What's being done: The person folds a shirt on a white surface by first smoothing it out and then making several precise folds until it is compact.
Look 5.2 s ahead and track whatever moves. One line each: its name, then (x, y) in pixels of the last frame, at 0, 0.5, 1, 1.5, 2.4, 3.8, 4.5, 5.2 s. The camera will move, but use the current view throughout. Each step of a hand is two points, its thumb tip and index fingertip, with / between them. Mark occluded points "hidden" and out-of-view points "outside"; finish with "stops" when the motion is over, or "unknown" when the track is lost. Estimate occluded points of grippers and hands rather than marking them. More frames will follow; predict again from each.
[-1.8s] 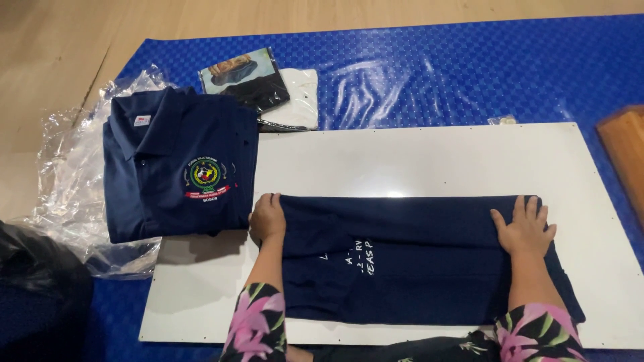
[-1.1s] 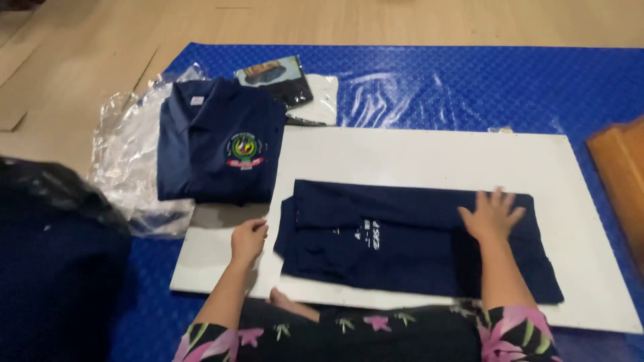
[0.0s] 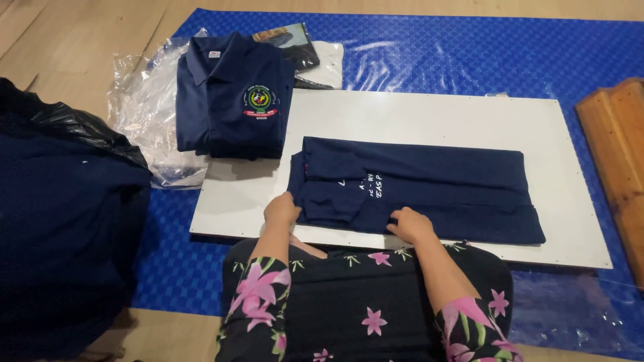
navy polo shirt: (415, 191) (410, 188) (413, 189) (407, 190) (405, 189) (396, 192) (390, 184) (386, 189)
left hand: (296, 209)/(291, 204) (310, 216)/(302, 209) (310, 210)/(300, 207) (298, 214)/(290, 200) (369, 175)/(386, 160) (423, 173)/(423, 162) (487, 178)/(470, 173) (459, 188)/(449, 176)
right hand: (389, 225)/(391, 216) (347, 208)/(353, 215) (364, 202)/(372, 208) (490, 218)/(491, 211) (452, 179)/(455, 178) (519, 214)/(533, 210) (478, 217)/(479, 194) (471, 193)/(478, 180)

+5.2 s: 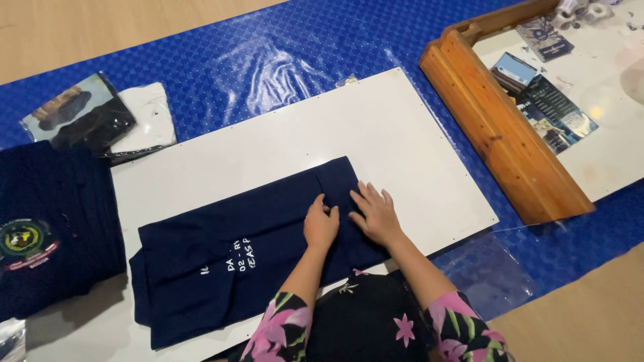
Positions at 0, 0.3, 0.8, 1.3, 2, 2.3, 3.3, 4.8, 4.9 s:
navy polo shirt: (260, 249) (259, 249) (259, 242) (254, 245) (195, 265) (194, 273) (232, 246) (238, 247) (233, 261)
left hand: (337, 209)/(324, 197) (358, 248)/(344, 214) (358, 240)/(339, 202) (350, 195)/(332, 193) (146, 279)/(140, 260) (148, 289)/(142, 272) (166, 288)/(178, 294) (186, 294)/(178, 282) (172, 305)/(164, 290)
right hand: (348, 213)/(350, 193) (335, 193)/(336, 177) (348, 217)/(346, 194) (350, 236)/(357, 214) (257, 296)/(256, 259) (255, 319)/(244, 266) (278, 279)/(300, 269) (286, 277)/(299, 256) (279, 300)/(291, 280)

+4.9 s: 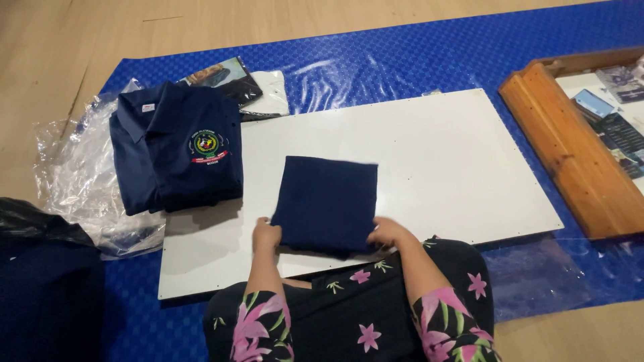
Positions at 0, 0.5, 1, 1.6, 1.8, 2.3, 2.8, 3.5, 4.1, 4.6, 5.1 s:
navy polo shirt: (326, 205) (314, 204) (308, 192) (309, 195) (322, 199) (336, 204) (341, 206) (342, 205) (331, 195) (330, 189) (333, 212)
left hand: (273, 228)/(266, 218) (352, 259)/(334, 219) (330, 228)/(330, 212) (341, 260)/(333, 225) (359, 258)/(350, 229) (316, 223)/(299, 211) (292, 235)/(283, 235) (277, 204)/(275, 197) (268, 205)/(262, 205) (289, 222)/(285, 223) (285, 228)/(284, 237)
right hand: (360, 242)/(368, 233) (386, 209)/(390, 194) (374, 197)/(375, 188) (380, 196)/(376, 191) (394, 184)/(392, 177) (357, 189)/(372, 174) (368, 222)/(385, 216) (403, 182)/(399, 177) (391, 180)/(395, 175) (379, 206)/(383, 205) (377, 219)/(385, 224)

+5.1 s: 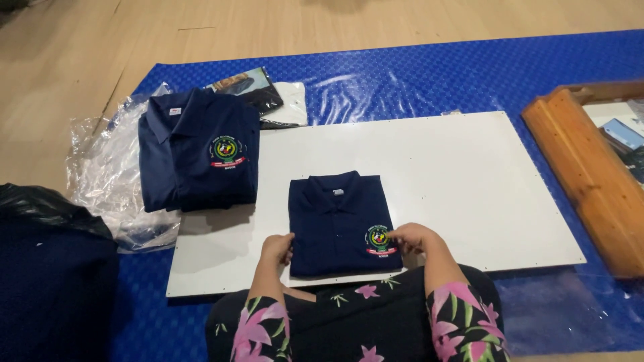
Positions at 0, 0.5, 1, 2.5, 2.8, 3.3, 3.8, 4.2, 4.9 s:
navy polo shirt: (342, 225) (347, 228) (345, 222) (346, 217) (343, 222) (292, 188) (193, 150) (197, 150) (197, 143)
navy polo shirt: (50, 292) (50, 292) (50, 292) (50, 292) (50, 292) (50, 292) (50, 292) (50, 292) outside
left hand: (294, 237)/(291, 246) (297, 197)/(291, 201) (299, 189)/(292, 190) (290, 206)/(292, 215) (293, 202)/(293, 210) (226, 164)/(227, 165) (177, 149)/(153, 135) (207, 165)/(182, 148) (93, 274)/(66, 243)
right hand: (386, 236)/(394, 242) (379, 187)/(384, 188) (380, 189)/(384, 183) (380, 206)/(386, 207) (374, 199)/(378, 203) (331, 157)/(333, 158) (215, 150)/(220, 126) (213, 183)/(215, 157) (292, 233)/(301, 208)

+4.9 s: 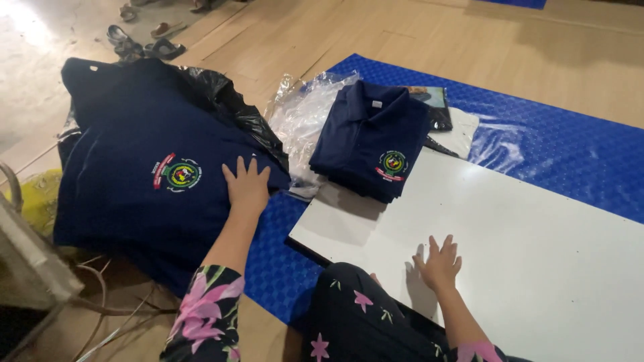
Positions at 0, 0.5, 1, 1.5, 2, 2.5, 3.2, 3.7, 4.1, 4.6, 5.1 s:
navy polo shirt: (156, 181) (161, 174) (416, 262) (446, 273) (499, 279) (460, 246) (454, 242) (452, 234) (455, 226) stops
left hand: (271, 198)/(267, 167) (255, 166)/(260, 161) (484, 343)/(495, 345) (440, 353)/(471, 309) (455, 335)/(463, 299) (400, 246)/(398, 238) (444, 309)/(450, 289) (431, 274)/(428, 271) (408, 240)/(411, 238) (418, 245)/(422, 235) (410, 228)/(413, 240)
right hand: (414, 253)/(432, 236) (439, 283)/(456, 271) (462, 294)/(493, 274) (524, 338)/(556, 329) (558, 322)/(575, 313) (565, 313)/(562, 298) (484, 312)/(510, 297) (511, 288)/(531, 297) (530, 287)/(529, 285) (552, 291)/(545, 293) (544, 294)/(550, 289)

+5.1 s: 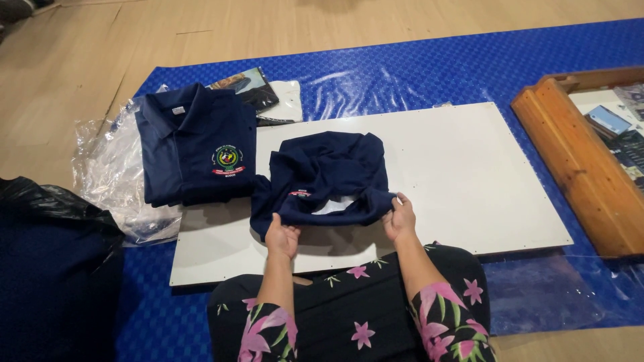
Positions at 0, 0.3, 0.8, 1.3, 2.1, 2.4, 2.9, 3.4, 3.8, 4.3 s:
navy polo shirt: (324, 184) (322, 187) (325, 194) (324, 201) stops
left hand: (273, 209)/(282, 216) (322, 222)/(306, 207) (356, 257)/(354, 251) (316, 225)/(299, 214) (335, 229)/(327, 219) (324, 232)/(324, 227) (326, 226)/(324, 224) (329, 232)/(324, 231) stops
right hand: (392, 198)/(395, 192) (388, 199)/(390, 192) (359, 213)/(363, 200) (351, 242)/(343, 222) (333, 262)/(334, 256) (339, 228)/(334, 224) (340, 226)/(333, 224) (337, 226)/(336, 229) stops

